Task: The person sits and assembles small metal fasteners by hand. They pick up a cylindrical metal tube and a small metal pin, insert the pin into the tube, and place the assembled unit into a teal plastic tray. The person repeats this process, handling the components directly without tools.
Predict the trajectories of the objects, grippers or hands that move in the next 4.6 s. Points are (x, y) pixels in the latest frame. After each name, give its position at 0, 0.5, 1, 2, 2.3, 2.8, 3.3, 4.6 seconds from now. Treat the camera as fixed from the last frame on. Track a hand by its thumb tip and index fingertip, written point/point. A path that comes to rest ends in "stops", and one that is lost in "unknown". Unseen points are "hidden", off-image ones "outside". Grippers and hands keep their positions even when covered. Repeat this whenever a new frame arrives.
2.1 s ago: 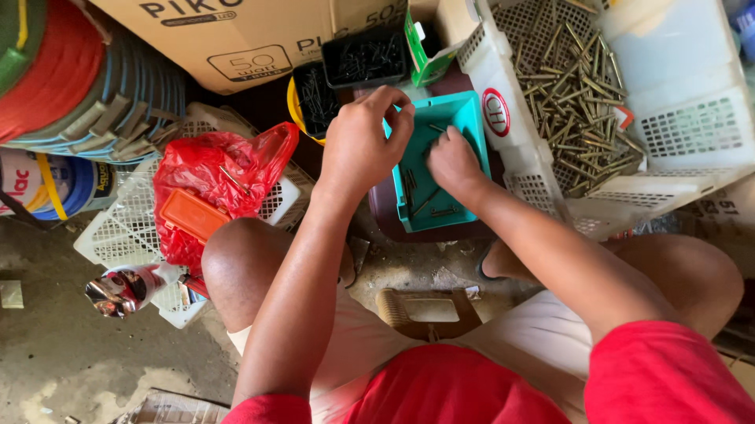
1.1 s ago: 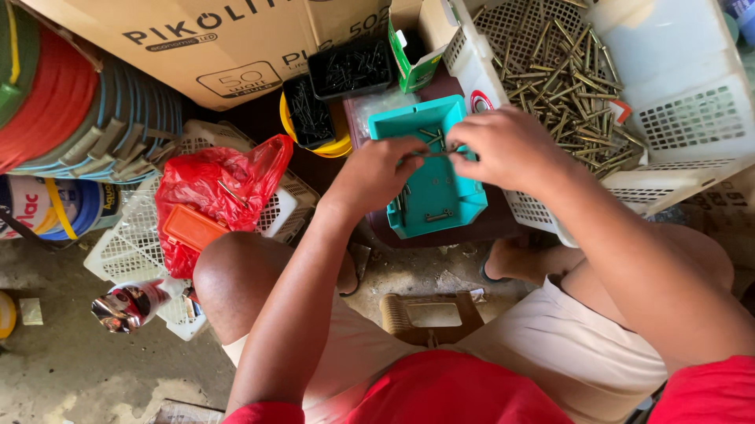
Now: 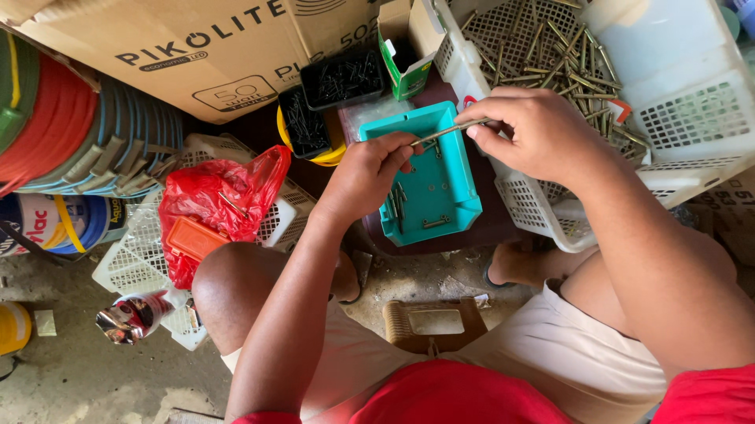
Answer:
long threaded metal bolt: (432, 138) (436, 137) (440, 148) (388, 100) (385, 99) (388, 99) (422, 115) (411, 125)
brass-coloured metal tube: (471, 124) (463, 128) (446, 143) (371, 121) (368, 119) hidden hidden hidden
brass-coloured metal tube: hidden hidden hidden hidden hidden (412, 134) (453, 80) (416, 121)
left hand: (408, 149)/(417, 143) (410, 146)/(426, 143) (424, 149)/(444, 148) (382, 114)/(398, 112) (379, 112)/(395, 108) (376, 115)/(396, 116) (408, 127)/(418, 149) (408, 132)/(417, 145)
right hand: (472, 126)/(461, 123) (462, 130)/(450, 124) (453, 125)/(441, 109) (408, 203)/(410, 204) (411, 213)/(414, 214) (403, 145)/(405, 130) (456, 80)/(461, 66) (428, 109)/(422, 108)

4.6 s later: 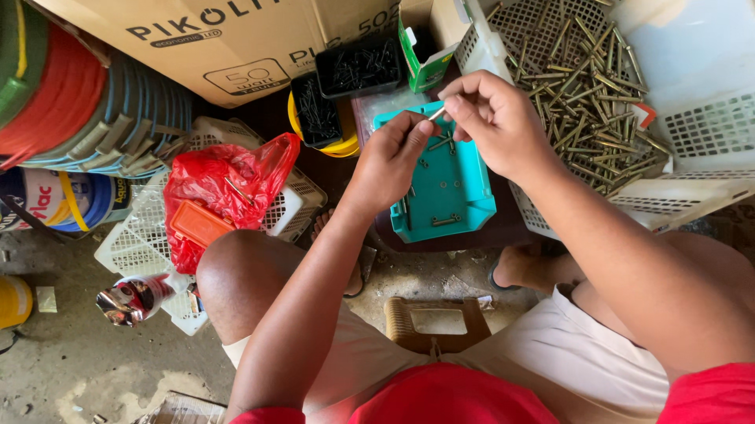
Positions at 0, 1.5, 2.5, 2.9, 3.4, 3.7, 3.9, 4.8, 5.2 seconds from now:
long threaded metal bolt: (432, 118) (402, 91) (437, 115) (439, 119) (438, 124) (413, 98) (413, 99) (415, 106) (415, 109)
brass-coloured metal tube: (445, 221) hidden (478, 88) (466, 100) (447, 119) (416, 91) (416, 93) (418, 101) (418, 104)
left hand: (428, 124)/(436, 138) (393, 109)/(410, 109) (420, 125)/(431, 143) (423, 127)/(440, 135) (428, 129)/(441, 136) (399, 109)/(417, 117) (397, 108)/(415, 118) (400, 115)/(416, 122) (400, 118)/(414, 124)
right hand: (451, 102)/(444, 100) (419, 250)/(440, 233) (479, 93)/(471, 83) (463, 104)/(456, 94) (438, 127)/(433, 114) (437, 135)/(435, 122) (448, 148)/(445, 151) (434, 184)/(441, 182) (431, 182)/(435, 183)

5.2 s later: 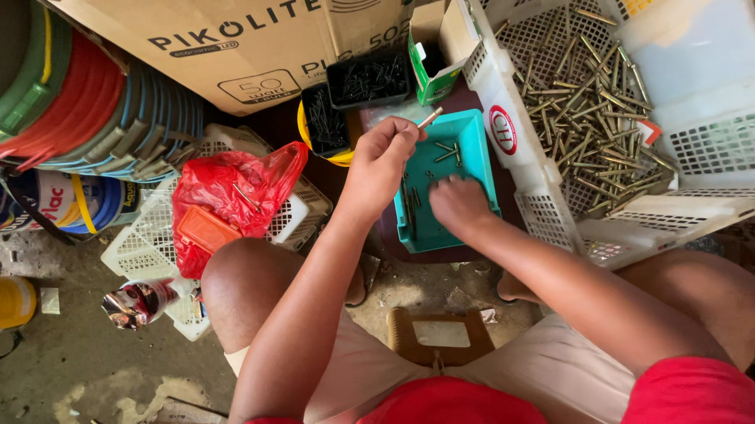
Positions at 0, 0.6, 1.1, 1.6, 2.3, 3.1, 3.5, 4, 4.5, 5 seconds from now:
long threaded metal bolt: (425, 122) (432, 137) (431, 142) (418, 130) (421, 135) (438, 146) (440, 151) (442, 158) (438, 148) (439, 149)
brass-coloured metal tube: (429, 118) (437, 133) (433, 140) (421, 128) (426, 132) (442, 144) (444, 150) (448, 157) (443, 147) (443, 148)
small metal washer: hidden (450, 129) (442, 135) (428, 122) (435, 126) hidden hidden hidden hidden hidden
left hand: (410, 131)/(424, 137) (418, 140)/(430, 151) (418, 145)/(430, 159) (404, 136)/(418, 147) (411, 139)/(424, 151) (421, 150)/(435, 159) (422, 154)/(433, 164) (428, 160)/(430, 171) (420, 155)/(428, 165) (421, 156)/(429, 166)
right hand: (437, 194)/(441, 195) (458, 130)/(452, 120) (445, 135)/(443, 124) (428, 156)/(422, 149) (429, 196)/(431, 195) (468, 147)/(463, 134) (467, 149)/(464, 139) (468, 142)/(465, 153) (469, 140)/(459, 136) (470, 142)/(457, 132)

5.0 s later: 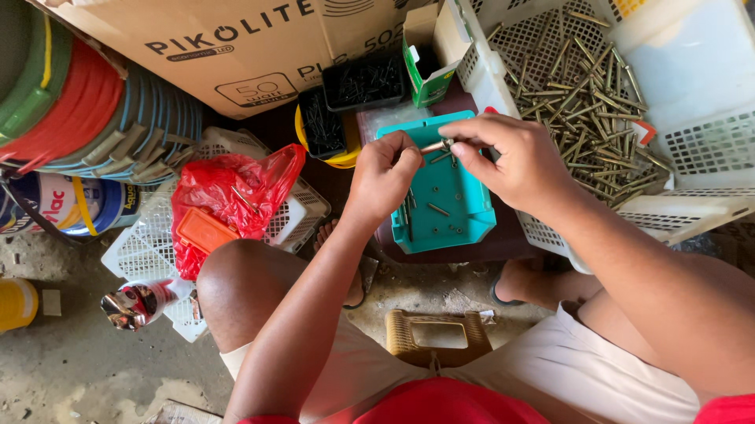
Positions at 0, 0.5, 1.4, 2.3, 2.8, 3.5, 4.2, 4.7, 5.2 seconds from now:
long threaded metal bolt: (431, 148) (431, 148) (435, 158) (435, 157) (435, 155) (434, 157) (437, 159) (455, 155) (601, 97)
brass-coloured metal tube: (434, 147) (436, 147) (443, 157) (443, 156) (442, 154) (440, 156) (444, 158) (464, 153) (613, 88)
small metal nut: (449, 141) (450, 144) (458, 155) (458, 152) (460, 151) hidden hidden (482, 149) (627, 80)
left hand: (413, 156)/(421, 165) (413, 153)/(419, 165) (425, 162)/(422, 166) (423, 159)/(421, 165) (420, 156)/(420, 165) (422, 158)/(421, 165) (425, 163)/(422, 167) (440, 166)/(444, 164) (436, 129)/(432, 133)
right hand: (459, 141)/(446, 130) (457, 144)/(452, 137) (459, 139)/(474, 184) (461, 139)/(472, 178) (462, 126)/(472, 156) (458, 151)/(465, 158) (458, 158)/(469, 162) (470, 154)/(469, 147) (611, 90)/(615, 81)

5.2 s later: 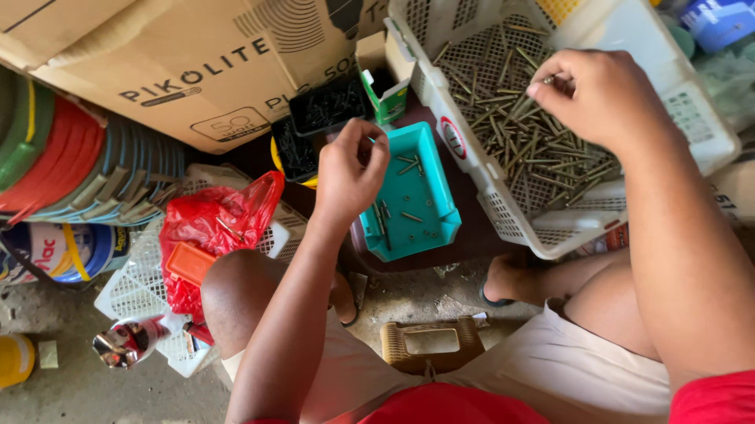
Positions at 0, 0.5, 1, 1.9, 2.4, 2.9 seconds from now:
left hand: (383, 140)/(382, 145) (358, 132)/(362, 136) (327, 141)/(333, 140) (323, 144)/(330, 145) (329, 145)/(335, 146) (336, 149)/(341, 150)
right hand: (537, 90)/(541, 81) (531, 80)/(537, 66) (407, 198)/(407, 201) (394, 161)/(399, 152) (380, 194)/(388, 191) (385, 204)/(391, 216)

